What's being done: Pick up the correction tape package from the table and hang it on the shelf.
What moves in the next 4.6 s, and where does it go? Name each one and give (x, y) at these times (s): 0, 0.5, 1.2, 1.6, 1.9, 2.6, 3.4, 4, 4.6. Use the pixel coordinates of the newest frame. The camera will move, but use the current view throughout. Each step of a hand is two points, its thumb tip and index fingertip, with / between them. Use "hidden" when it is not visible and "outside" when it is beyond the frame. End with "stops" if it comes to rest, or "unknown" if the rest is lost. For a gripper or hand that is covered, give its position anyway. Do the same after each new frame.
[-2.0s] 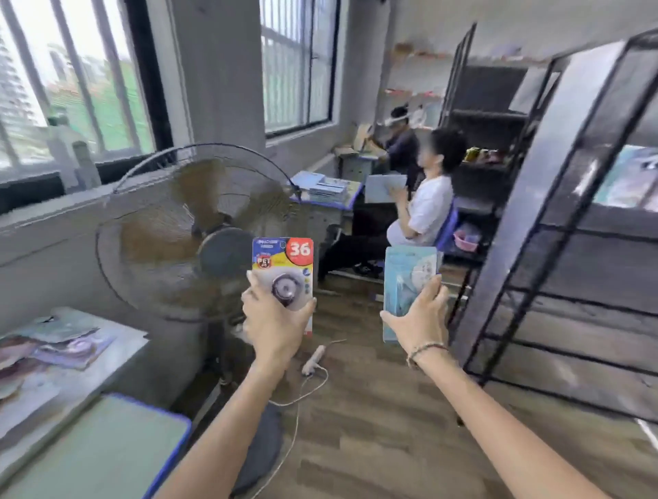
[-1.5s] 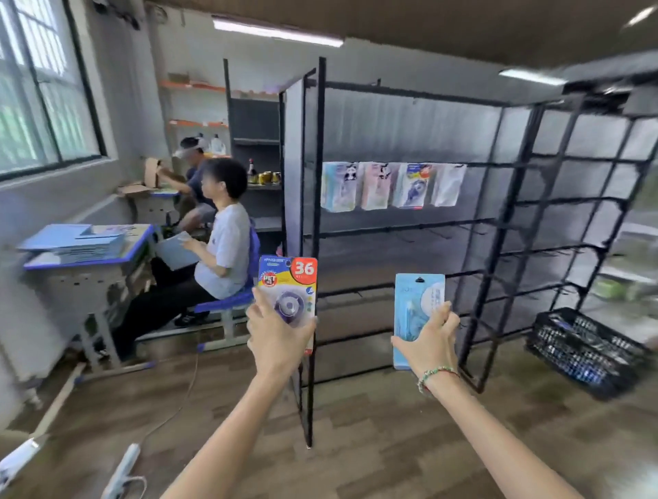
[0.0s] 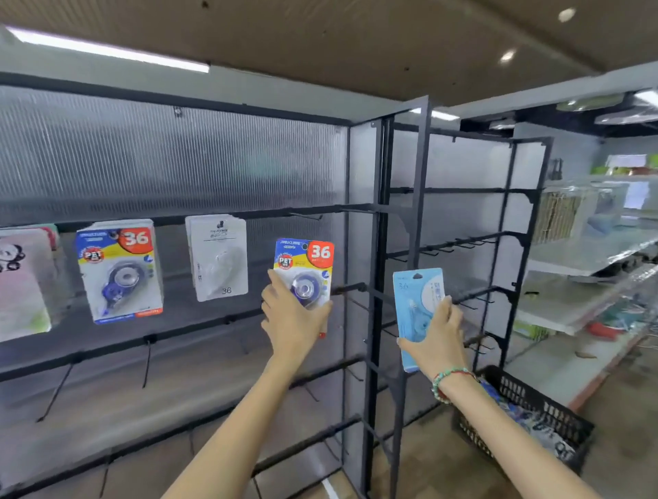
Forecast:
red, yellow and blue 36 correction tape package: (303, 282) (327, 245) (321, 242) (318, 247) (312, 245) (292, 236) (299, 232) (299, 232) hidden
light blue correction tape package: (419, 312) (405, 245) (383, 236) (378, 237) (371, 236) (343, 228) (343, 227) (343, 227) hidden
left hand: (331, 296)/(273, 270) (349, 253)/(295, 236) (340, 250)/(292, 234) (335, 254)/(288, 239) (331, 252)/(283, 236) (308, 242)/(266, 231) (316, 253)/(285, 235) (243, 333)/(206, 311) unknown
right hand: (397, 337)/(450, 295) (389, 264)/(418, 231) (370, 254)/(391, 222) (365, 254)/(387, 224) (358, 252)/(380, 224) (330, 245)/(350, 222) (342, 253)/(352, 232) (284, 315)/(273, 284) outside

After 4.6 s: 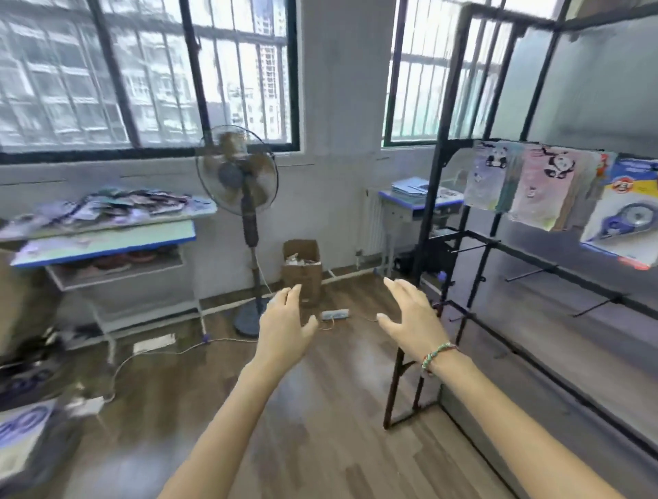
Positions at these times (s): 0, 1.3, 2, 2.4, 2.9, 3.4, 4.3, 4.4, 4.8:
purple correction tape package: hidden hidden hidden (49, 212) (49, 212) (48, 214) (54, 211) (52, 209) (63, 183)
light blue correction tape package: hidden hidden (98, 192) (98, 192) (98, 192) (91, 192) (94, 186) (94, 185) (104, 171)
left hand: (312, 316)/(297, 285) (129, 215)/(115, 205) (81, 205)/(67, 198) (75, 198)/(63, 193) (58, 196)/(47, 193) (56, 208)/(37, 211) (59, 211)/(45, 205) (59, 209)/(43, 206) (74, 182)/(44, 178)
right hand: (377, 311)/(384, 275) (176, 207)/(177, 194) (127, 192)/(129, 184) (116, 188)/(118, 181) (94, 187)/(100, 178) (89, 195)/(99, 186) (90, 194)/(103, 181) (89, 193)/(103, 181) (96, 179)/(112, 169)

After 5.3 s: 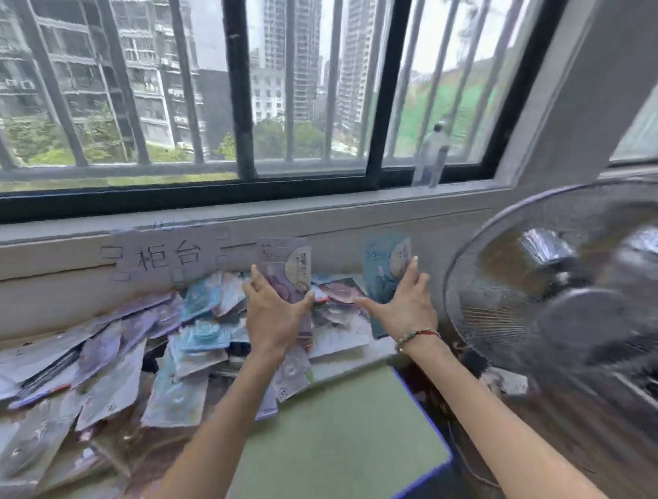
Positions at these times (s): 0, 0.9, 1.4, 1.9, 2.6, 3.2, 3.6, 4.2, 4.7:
purple correction tape package: (285, 278) outside hidden hidden hidden hidden hidden hidden hidden
left hand: (314, 288)/(249, 264) outside unknown

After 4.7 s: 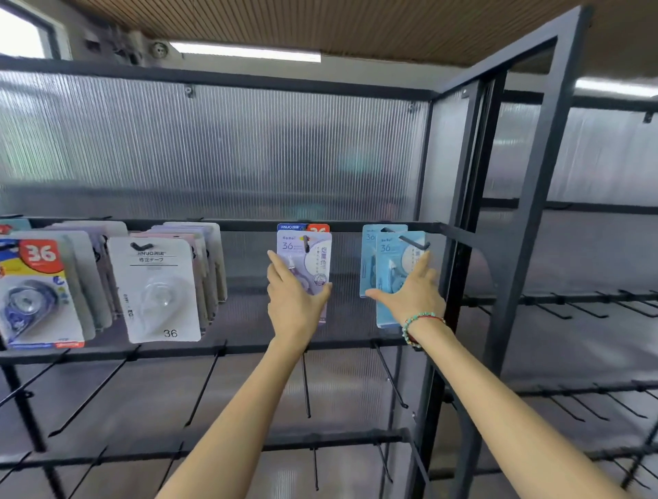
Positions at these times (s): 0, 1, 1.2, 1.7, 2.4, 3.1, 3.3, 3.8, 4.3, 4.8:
light blue correction tape package: (401, 273) (384, 260) stops
left hand: (330, 282)/(268, 250) (321, 281)/(267, 251) (317, 301)/(280, 267) (170, 439)/(132, 391) unknown
right hand: (365, 289)/(427, 249) (355, 289)/(411, 256) (359, 304)/(391, 272) (246, 401)/(259, 345) unknown

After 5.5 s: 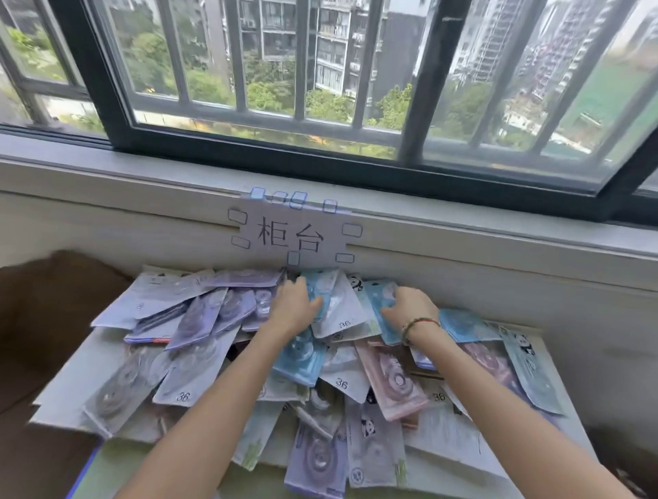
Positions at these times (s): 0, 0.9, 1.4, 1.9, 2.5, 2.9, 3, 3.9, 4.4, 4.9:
light blue correction tape package: (314, 290) (332, 285) (331, 297) (464, 476) hidden hidden hidden hidden hidden hidden
light blue correction tape package: (385, 307) (405, 310) (448, 312) outside hidden hidden hidden hidden hidden hidden
left hand: (319, 295)/(302, 285) (342, 314)/(304, 273) (364, 328)/(295, 281) outside/(409, 410) unknown
right hand: (386, 302)/(394, 298) (388, 334)/(428, 287) (411, 346)/(483, 294) outside unknown

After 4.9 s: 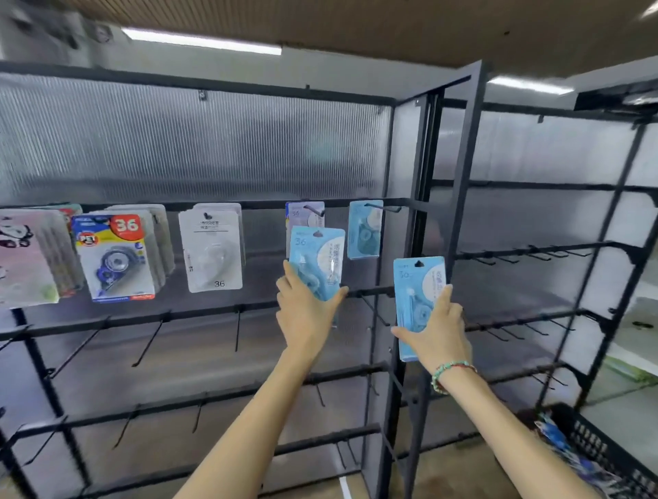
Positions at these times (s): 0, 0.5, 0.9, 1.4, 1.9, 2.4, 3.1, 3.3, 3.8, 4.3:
light blue correction tape package: (316, 268) (324, 240) (320, 241) (317, 238) (311, 227) (313, 229) (316, 233) (316, 233) hidden hidden
light blue correction tape package: (419, 301) (407, 245) (402, 237) (388, 235) (371, 227) (371, 227) (374, 229) (374, 229) hidden hidden
left hand: (346, 285)/(284, 260) (348, 256)/(294, 234) (343, 258)/(289, 238) (338, 252)/(286, 234) (332, 242)/(284, 227) (333, 249)/(282, 230) (289, 313)/(260, 289) (222, 352)/(186, 324) unknown
right hand: (391, 325)/(452, 281) (381, 268)/(431, 228) (379, 260)/(421, 220) (368, 257)/(403, 220) (353, 248)/(387, 218) (353, 252)/(391, 224) (332, 301)/(334, 274) (277, 330)/(278, 297) outside unknown

